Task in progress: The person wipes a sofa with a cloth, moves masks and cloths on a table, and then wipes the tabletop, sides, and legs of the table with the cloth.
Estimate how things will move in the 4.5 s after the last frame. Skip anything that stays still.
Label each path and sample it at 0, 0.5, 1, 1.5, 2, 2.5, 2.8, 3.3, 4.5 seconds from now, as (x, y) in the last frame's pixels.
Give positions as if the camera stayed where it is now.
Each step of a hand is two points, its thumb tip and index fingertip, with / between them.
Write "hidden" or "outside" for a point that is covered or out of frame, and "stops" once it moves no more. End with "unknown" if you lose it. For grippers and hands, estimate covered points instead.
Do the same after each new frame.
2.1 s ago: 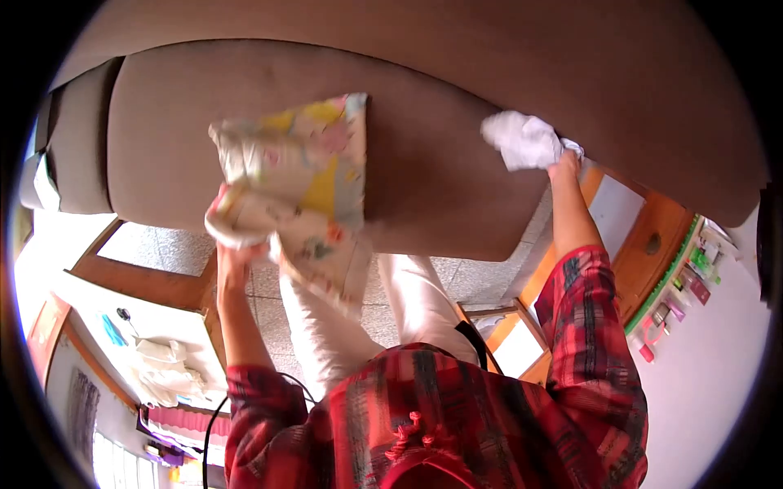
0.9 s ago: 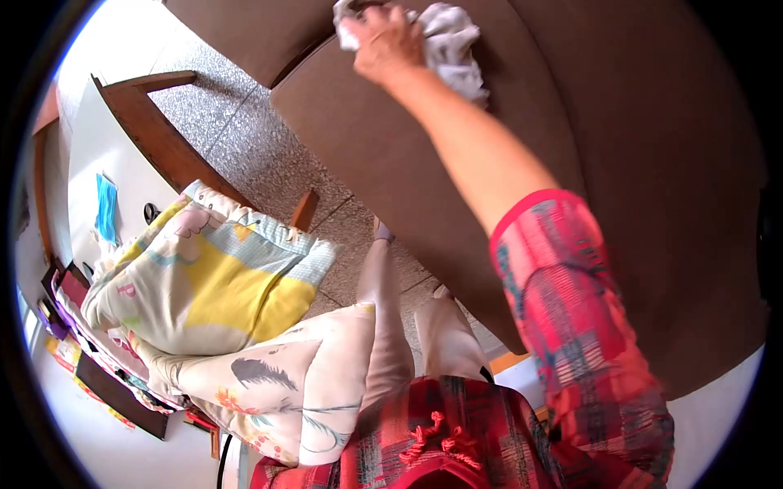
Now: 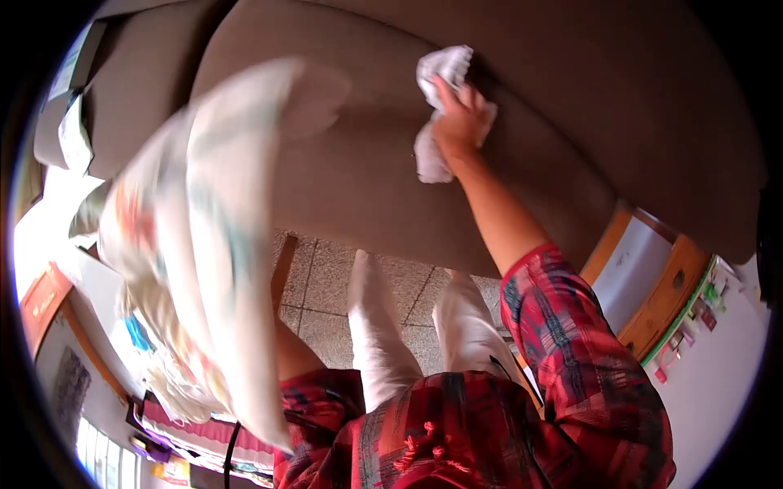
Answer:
white wiping rag: (445, 108) (548, 255) (431, 194) (454, 240) (456, 196) (601, 248) (584, 196) (588, 292) (445, 274)
pair of patterned cushions: (202, 244) (281, 65) (269, 55) stops
left hand: (175, 270)/(172, 207) (270, 109)/(260, 113) (280, 259)/(279, 250) (298, 257)/(291, 248) (311, 264)/(304, 254) (389, 244)/(383, 234) (449, 256)/(443, 245) (480, 294)/(476, 289) (359, 399)/(356, 391)
right hand: (450, 112)/(435, 81) (559, 240)/(572, 231) (387, 205)/(364, 199) (426, 260)/(412, 249) (457, 189)/(460, 176) (586, 263)/(600, 249) (569, 192)/(572, 181) (594, 284)/(606, 275) (439, 277)/(448, 256)

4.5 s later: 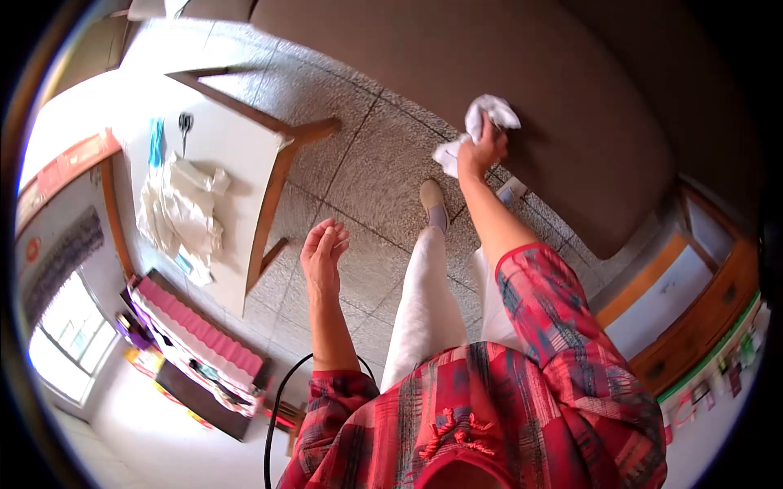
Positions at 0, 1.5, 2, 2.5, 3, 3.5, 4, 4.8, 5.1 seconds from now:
white wiping rag: (477, 132) (596, 434) (563, 439) (598, 424) (586, 447) (524, 406) (472, 392) (228, 369) (205, 351)
right hand: (470, 137)/(483, 109) (582, 452)/(603, 452) (552, 449)/(570, 445) (589, 446)/(612, 440) outside/(618, 472) (556, 458)/(554, 430) (478, 450)/(463, 426) (222, 391)/(205, 367) (193, 378)/(189, 349)

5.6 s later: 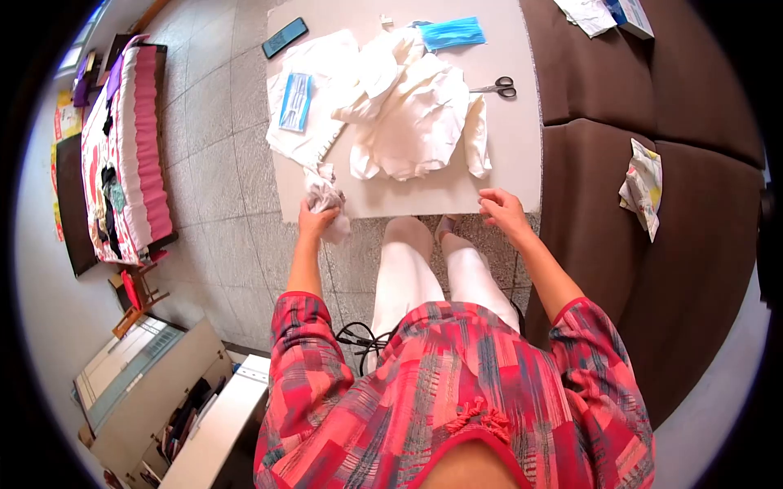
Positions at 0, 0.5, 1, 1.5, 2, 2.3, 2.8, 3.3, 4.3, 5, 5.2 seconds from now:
white wiping rag: (325, 205) (348, 184) stops
white shirt: (414, 108) (414, 108) (408, 105) (384, 96) (577, 188) (627, 278) (616, 262) stops
folded white cloth: (312, 98) (312, 98) (312, 98) (312, 98) (312, 98) (312, 98) (312, 98) (312, 98) (312, 98) (564, 153) (628, 261)
blue-edged face mask: (295, 101) (295, 101) (295, 101) (295, 101) (295, 101) (295, 101) (295, 101) (295, 101) (313, 105) (545, 157) (606, 261)
pale blue wrinkled mask: hidden hidden hidden (420, 58) (420, 58) (420, 58) (420, 58) (420, 58) (363, 65) (615, 200) (639, 295)
left hand: (338, 209)/(322, 196) (334, 84)/(319, 85) (380, 79)/(373, 75) (356, 108)/(359, 104) (582, 204)/(574, 185) (639, 304)/(646, 264) (600, 210)/(593, 199) (346, 111)/(339, 111) (309, 97)/(305, 98) (567, 155)/(564, 139) (628, 258)/(627, 245)
right hand: (483, 201)/(480, 195) (485, 143)/(498, 139) (452, 105)/(452, 114) (400, 108)/(413, 93) (581, 235)/(585, 217) (626, 324)/(623, 314) (610, 298)/(612, 296) (525, 97)/(526, 96) (357, 90)/(372, 82) (585, 206)/(588, 200) (622, 295)/(626, 294)

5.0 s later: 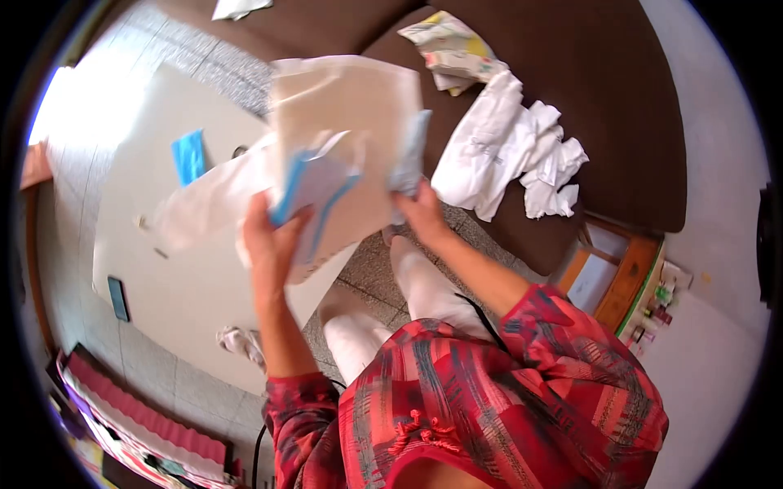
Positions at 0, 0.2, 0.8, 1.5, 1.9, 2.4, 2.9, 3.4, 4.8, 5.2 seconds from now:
folded white cloth: (330, 159) (497, 152) (542, 145) stops
blue-edged face mask: (314, 196) (481, 173) (542, 151) stops
pale blue wrinkled mask: (411, 153) (540, 173) (573, 164) stops
bright blue face mask: (188, 156) (188, 156) (188, 156) (188, 156) (189, 165) (203, 185) (202, 186) (223, 274) (485, 297) (536, 352)
black-handled scissors: (240, 152) (240, 152) (240, 152) (240, 152) (240, 152) (240, 152) (240, 152) (240, 152) (480, 324) (528, 385)
small thin metal tool: (160, 253) (160, 253) (160, 253) (160, 253) (155, 250) (122, 235) hidden hidden hidden hidden
left hand: (304, 211)/(285, 202) (494, 172)/(481, 158) (407, 146)/(392, 136) (176, 291)/(174, 289) (161, 254)/(157, 258) (123, 236)/(127, 234) (141, 273)/(144, 269) (209, 270)/(219, 265) (518, 314)/(510, 305) (557, 365)/(551, 358)
right hand: (392, 191)/(393, 177) (532, 186)/(535, 177) (514, 199)/(516, 189) (203, 235)/(204, 231) (178, 202)/(180, 180) (211, 211)/(204, 202) (213, 208)/(204, 201) (228, 303)/(222, 295) (495, 340)/(493, 321) (541, 389)/(536, 382)

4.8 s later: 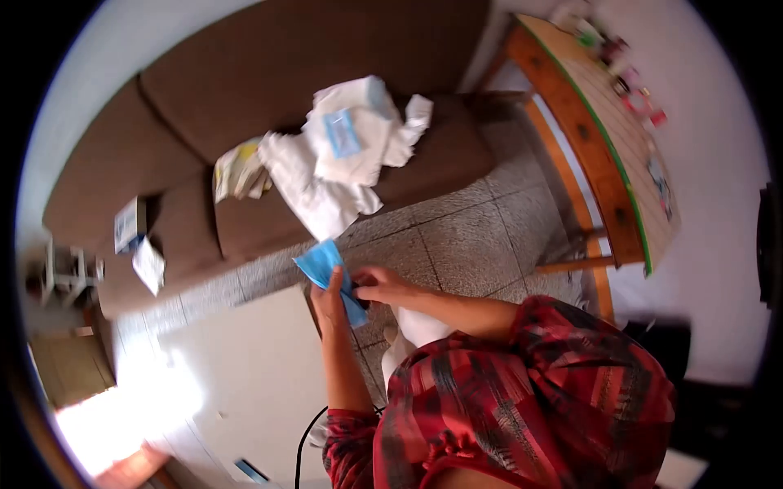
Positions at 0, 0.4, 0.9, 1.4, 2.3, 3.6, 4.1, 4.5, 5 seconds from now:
bright blue face mask: (330, 279) (479, 244) (559, 181) (571, 139) (567, 148) (577, 122) (577, 122) hidden hidden
black-handled scissors: (360, 293) (544, 265) (592, 279) (605, 272) (607, 200) hidden hidden hidden hidden
wooden drawer: (581, 131) (581, 131) (581, 131) (581, 131) (570, 132) (590, 127) (563, 140) (574, 138) (586, 136)
left hand: (337, 267)/(337, 266) (505, 231)/(499, 232) (578, 169)/(576, 172) (578, 126)/(579, 129) (572, 129)/(572, 133) (584, 98)/(574, 92) (561, 127)/(561, 135) (573, 123)/(577, 131) (559, 109)/(558, 113)
right hand: (358, 296)/(352, 285) (555, 256)/(545, 255) (597, 273)/(593, 275) (611, 266)/(608, 268) (610, 195)/(610, 196) (617, 167)/(618, 164) (642, 177)/(643, 177) stops

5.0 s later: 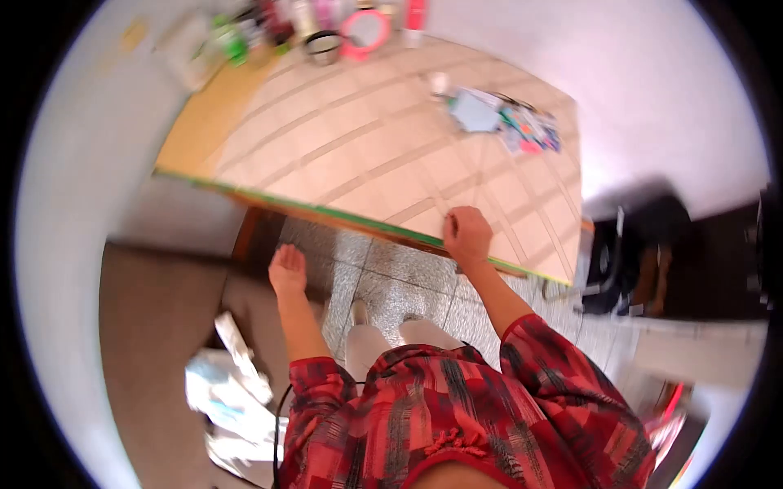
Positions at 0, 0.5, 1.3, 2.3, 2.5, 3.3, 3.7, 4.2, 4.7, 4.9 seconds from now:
white wiping rag: hidden outside outside outside outside outside outside outside (325, 482) outside
left hand: (275, 250)/(283, 244) outside outside outside outside outside outside outside outside outside
right hand: (451, 218)/(453, 218) (454, 235)/(458, 230) (385, 471)/(380, 469) outside outside outside outside outside outside outside

